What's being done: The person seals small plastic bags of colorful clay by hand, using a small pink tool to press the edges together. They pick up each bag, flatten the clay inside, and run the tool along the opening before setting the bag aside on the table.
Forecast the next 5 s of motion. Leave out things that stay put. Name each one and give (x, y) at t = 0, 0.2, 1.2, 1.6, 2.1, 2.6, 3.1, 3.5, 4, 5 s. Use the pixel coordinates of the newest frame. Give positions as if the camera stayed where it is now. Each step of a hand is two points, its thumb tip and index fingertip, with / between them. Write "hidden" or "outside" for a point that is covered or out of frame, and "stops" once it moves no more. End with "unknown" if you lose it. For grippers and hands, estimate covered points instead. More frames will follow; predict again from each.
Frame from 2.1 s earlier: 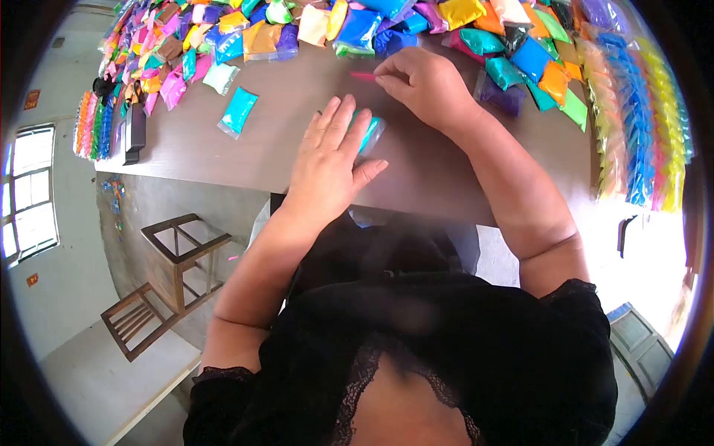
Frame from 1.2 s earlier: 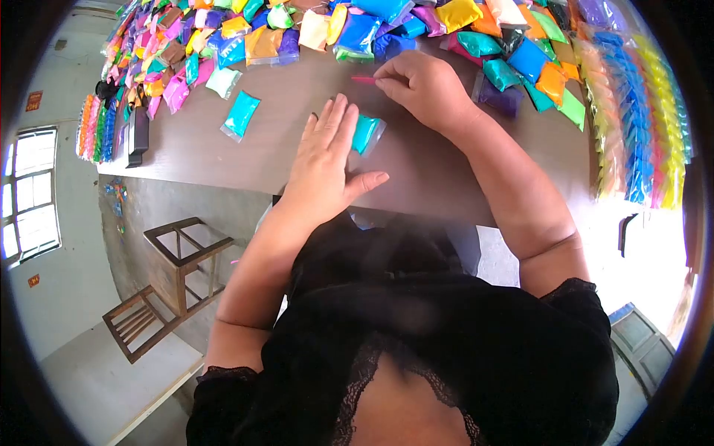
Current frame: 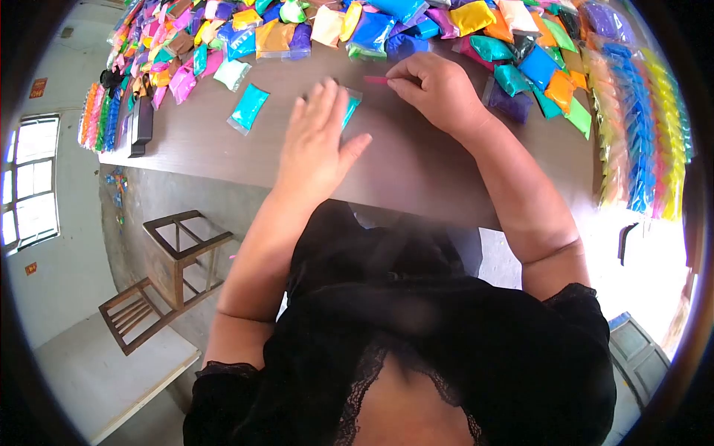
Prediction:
teal clay bag: (349, 109) (336, 110) (355, 125) (360, 126) (363, 128) (353, 98) (353, 113) (357, 100) (363, 111) (353, 102)
small pink tool: (377, 80) (377, 78) (379, 91) (363, 93) (370, 70) (400, 56) (388, 67) (404, 46) (402, 60) (394, 61)
left hand: (363, 138)/(341, 91) (352, 125)/(319, 83) (367, 164)/(368, 144) (371, 163)/(366, 136) (370, 153)/(361, 115) (348, 99)/(346, 80) (315, 94)/(341, 87) (324, 83)/(347, 80) (337, 86)/(364, 91) (360, 120)/(349, 83)
right hand: (396, 84)/(397, 78) (395, 82)/(396, 76) (393, 95)/(394, 90) (377, 96)/(380, 94) (387, 81)/(389, 74) (384, 72)/(379, 75) (373, 87)/(372, 90) (390, 62)/(389, 77) (384, 88)/(377, 82) (373, 87)/(375, 78)

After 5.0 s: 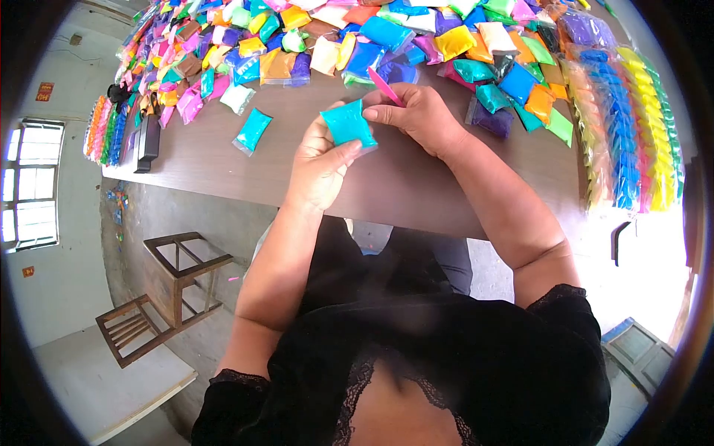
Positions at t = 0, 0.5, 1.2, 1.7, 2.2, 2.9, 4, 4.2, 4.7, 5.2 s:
teal clay bag: (348, 125) (349, 118) (353, 122) (352, 117) (359, 121) (360, 110) (361, 123) (357, 112) (341, 108) (338, 106)
small pink tool: (384, 87) (404, 73) (400, 89) (401, 74) (400, 76) (386, 98) (384, 103) (380, 102) (386, 93) (382, 100)
left hand: (354, 141)/(344, 108) (353, 117)/(368, 110) (351, 119)/(367, 121) (359, 118)/(373, 114) (374, 126)/(373, 117) (329, 103)/(336, 90) (312, 104)/(320, 95) (343, 105)/(353, 99) (331, 100)/(341, 96) (343, 100)/(342, 89)
right hand: (365, 111)/(368, 103) (382, 91)/(373, 95) (375, 113)/(372, 105) (379, 93)/(377, 99) (381, 91)/(381, 100) (368, 119)/(363, 114) (373, 128)/(364, 129) (364, 126)/(356, 115) (369, 113)/(368, 117) (366, 118)/(367, 120)

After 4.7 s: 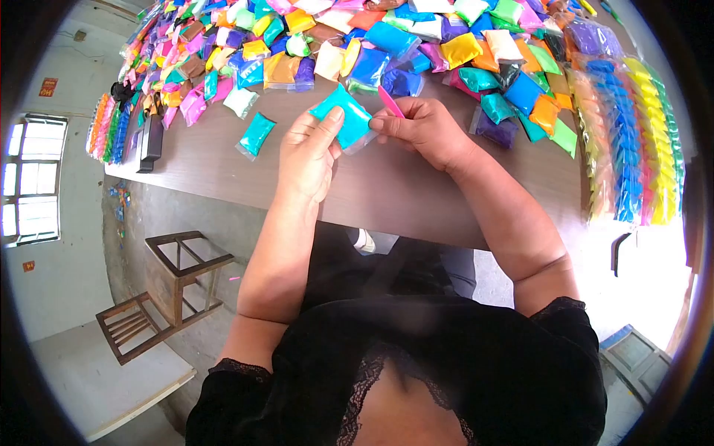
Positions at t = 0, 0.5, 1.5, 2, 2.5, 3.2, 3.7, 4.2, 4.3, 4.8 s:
teal clay bag: (345, 117) (342, 115) (353, 107) (351, 114) (352, 120) (361, 115) (369, 131) (334, 114) (353, 130) (357, 135)
small pink tool: (390, 103) (386, 109) (389, 106) (387, 108) (384, 114) (390, 102) (395, 97) (402, 86) (406, 81) (408, 75)
left hand: (335, 109)/(345, 104) (347, 109)/(346, 97) (362, 132)/(365, 134) (358, 123)/(365, 119) (354, 113)/(355, 100) (360, 127)/(365, 126) (365, 126)/(370, 115) (349, 125)/(341, 107) (353, 151)/(335, 116) (377, 164)/(356, 116)
right hand: (373, 123)/(372, 126) (369, 128)/(371, 129) (373, 128)/(374, 133) (370, 130)/(369, 133) (370, 134)/(372, 137) (374, 123)/(376, 126) (375, 124)/(377, 124) (382, 104)/(386, 116) (384, 95)/(388, 109) (392, 86)/(390, 96)

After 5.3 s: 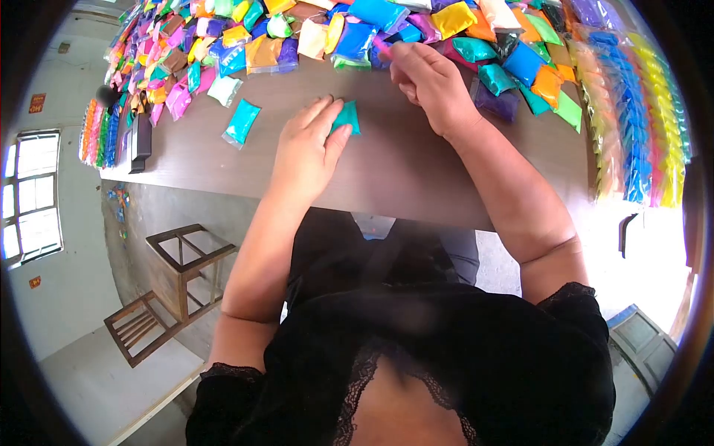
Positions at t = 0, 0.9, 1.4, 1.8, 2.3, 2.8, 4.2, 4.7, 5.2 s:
teal clay bag: (347, 117) (346, 121) (342, 127) (350, 123) (355, 132) (361, 131) hidden hidden (368, 132)
small pink tool: (384, 48) (356, 100) (369, 76) (361, 94) (365, 86) (362, 98) hidden hidden hidden
left hand: (344, 128)/(334, 99) (354, 150)/(356, 123) (349, 151)/(334, 118) (357, 158)/(352, 131) (340, 147)/(338, 119) (357, 155)/(360, 131) unknown
right hand: (399, 44)/(385, 62) (372, 100)/(372, 93) (384, 83)/(386, 77) (379, 97)/(381, 91) (384, 89)/(386, 86) (382, 101)/(382, 92) unknown

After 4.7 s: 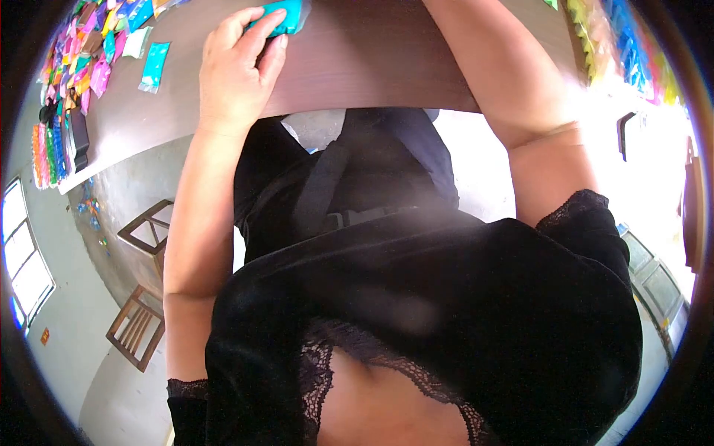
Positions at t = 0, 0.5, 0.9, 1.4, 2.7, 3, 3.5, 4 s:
teal clay bag: hidden (282, 17) (281, 17) (280, 18) (255, 22) (256, 18) (267, 23) (191, 39)

